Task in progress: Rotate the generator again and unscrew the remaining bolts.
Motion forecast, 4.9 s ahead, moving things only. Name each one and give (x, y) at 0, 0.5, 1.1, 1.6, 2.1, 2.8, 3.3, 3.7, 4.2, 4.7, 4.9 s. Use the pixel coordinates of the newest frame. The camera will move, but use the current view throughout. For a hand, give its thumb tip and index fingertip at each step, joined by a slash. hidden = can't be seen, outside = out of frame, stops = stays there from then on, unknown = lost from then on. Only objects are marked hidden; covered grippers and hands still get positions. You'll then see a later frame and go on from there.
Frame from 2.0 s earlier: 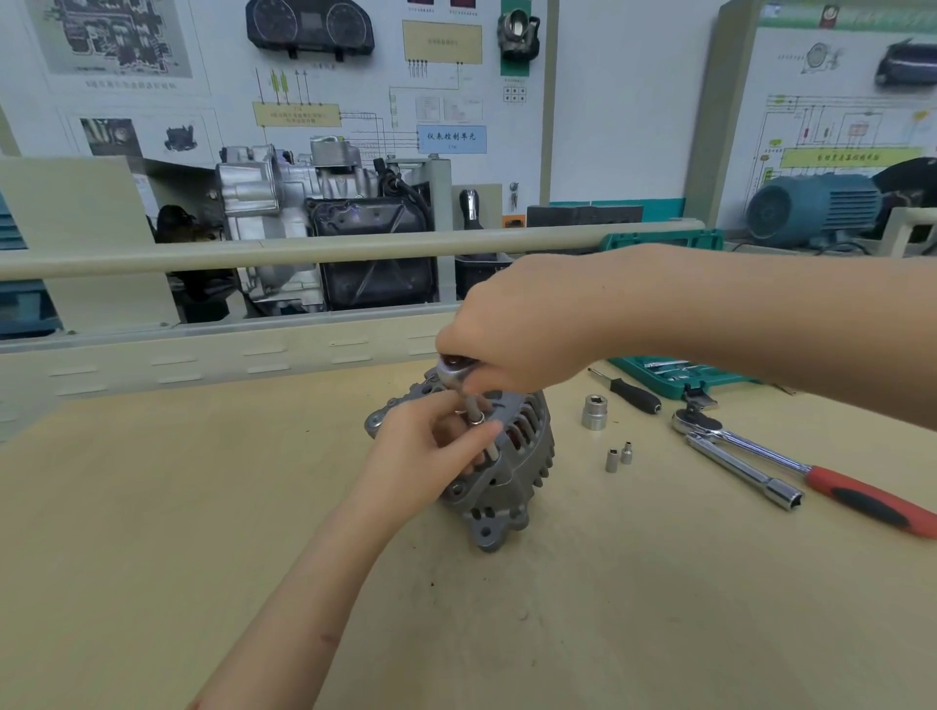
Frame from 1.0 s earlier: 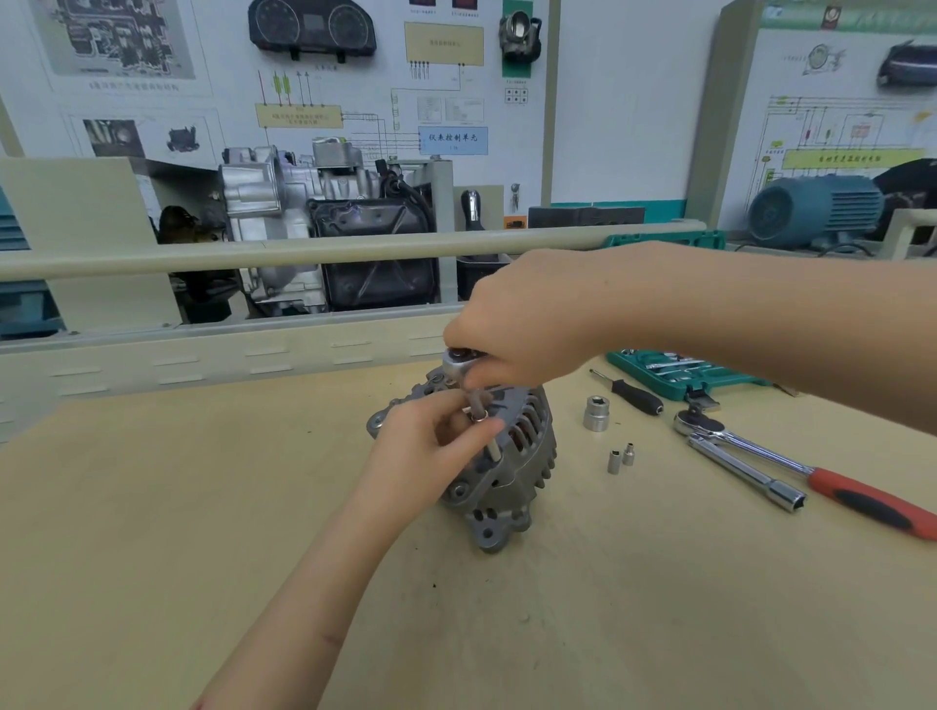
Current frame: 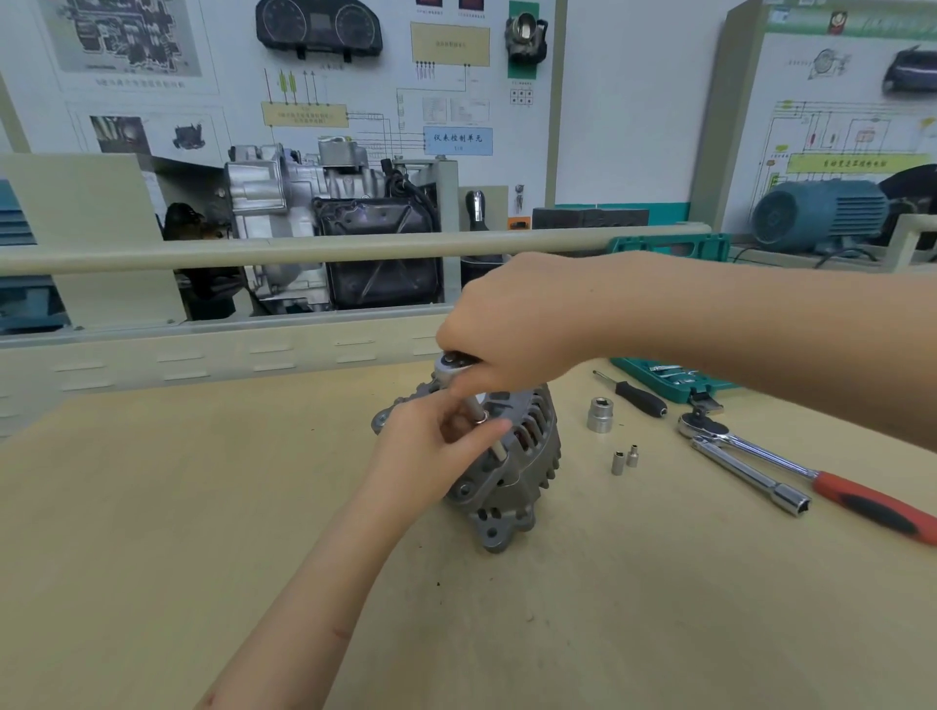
left hand: (505, 419)/(490, 421) (508, 423)/(495, 427) (505, 423)/(483, 437) (508, 426)/(486, 440) (511, 422)/(489, 429) (503, 413)/(502, 420) (502, 413)/(502, 419) (511, 414)/(490, 418) (510, 414)/(481, 432) (508, 413)/(484, 422) (504, 409)/(498, 422)
right hand: (453, 360)/(465, 358) (461, 361)/(476, 360) (458, 360)/(457, 357) (462, 361)/(468, 361) (470, 353)/(488, 346) (473, 352)/(491, 352) (478, 354)/(490, 354) (470, 353)/(490, 350) (473, 358)/(471, 351) (474, 354)/(479, 354) (467, 353)/(468, 350)

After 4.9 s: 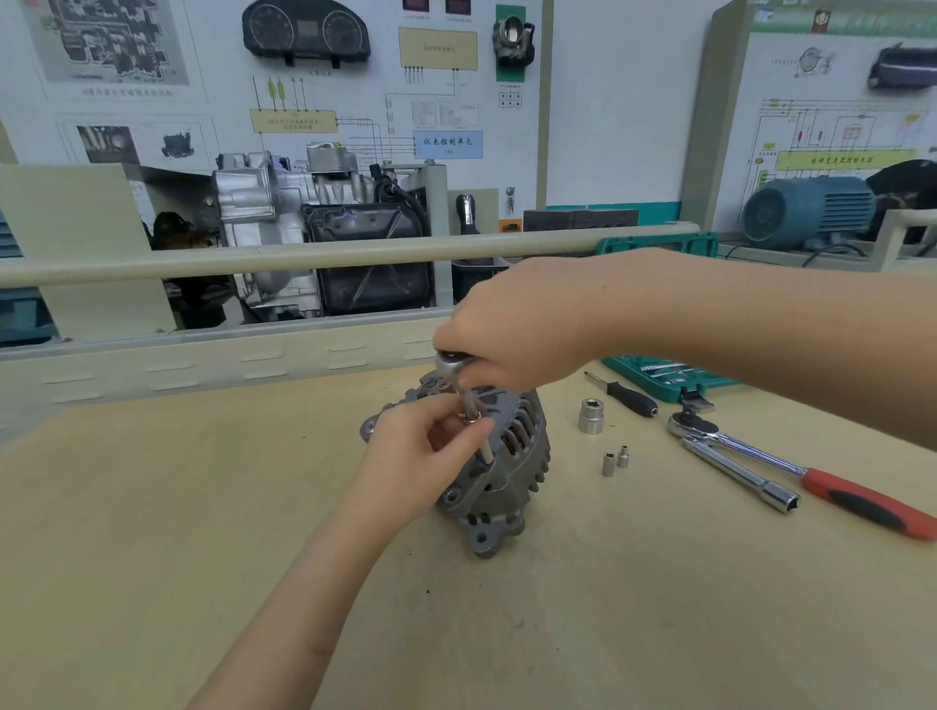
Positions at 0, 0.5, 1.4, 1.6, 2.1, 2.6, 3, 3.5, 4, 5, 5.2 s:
green-handled ratchet wrench with extension and socket: (452, 363) (450, 366) (438, 377) (437, 370) (438, 369) (436, 371) (445, 372) (444, 369) (440, 374) (448, 374) (451, 363)
right hand: (451, 358)/(453, 354) (453, 358)/(462, 356) (451, 359)/(465, 353) (445, 364)/(449, 358) (442, 366)/(446, 359) (439, 366)/(439, 357) (439, 374)/(442, 360) (441, 362)/(449, 354) (440, 367)/(444, 357) (442, 370)/(458, 355) (451, 364)/(452, 355)

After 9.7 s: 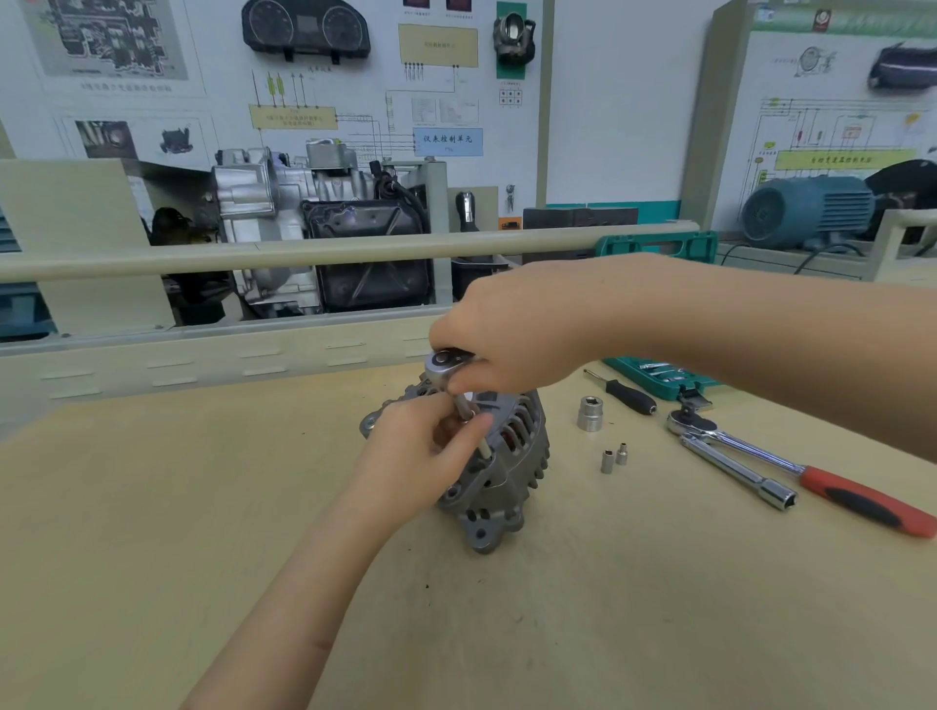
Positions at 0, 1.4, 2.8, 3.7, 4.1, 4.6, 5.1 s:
left hand: (491, 407)/(474, 427) (496, 419)/(485, 430) (502, 423)/(471, 441) (492, 420)/(470, 429) (493, 420)/(482, 430) (492, 415)/(483, 428) (491, 410)/(471, 429)
right hand: (441, 362)/(448, 350) (434, 366)/(456, 357) (439, 368)/(472, 358) (437, 361)/(453, 352) (432, 367)/(448, 351) (438, 360)/(444, 344) (433, 369)/(450, 354)

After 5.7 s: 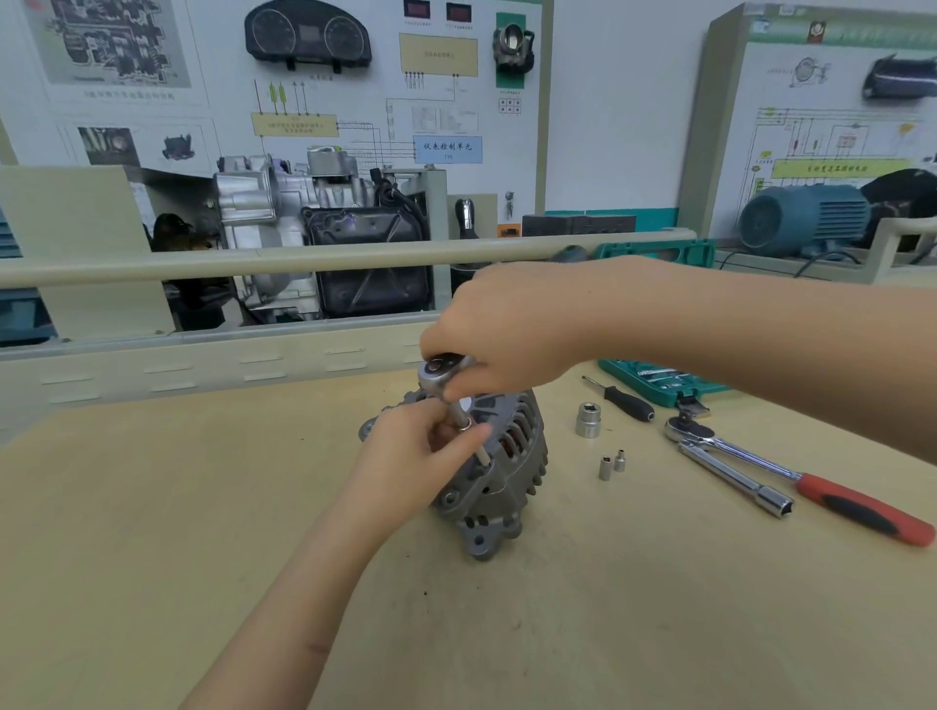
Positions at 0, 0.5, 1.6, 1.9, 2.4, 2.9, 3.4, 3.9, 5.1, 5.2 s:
left hand: (488, 420)/(468, 443) (487, 421)/(465, 446) (493, 422)/(471, 436) (491, 424)/(483, 431) (489, 426)/(482, 434) (493, 427)/(476, 435) (490, 424)/(470, 438) (496, 428)/(468, 449) stops
right hand: (427, 382)/(461, 359) (433, 378)/(471, 359) (440, 367)/(454, 349) (443, 365)/(450, 348) (442, 368)/(453, 353) (435, 373)/(444, 354) (435, 370)/(444, 357) (437, 373)/(446, 359) (438, 369)/(450, 351) (432, 374)/(457, 352)

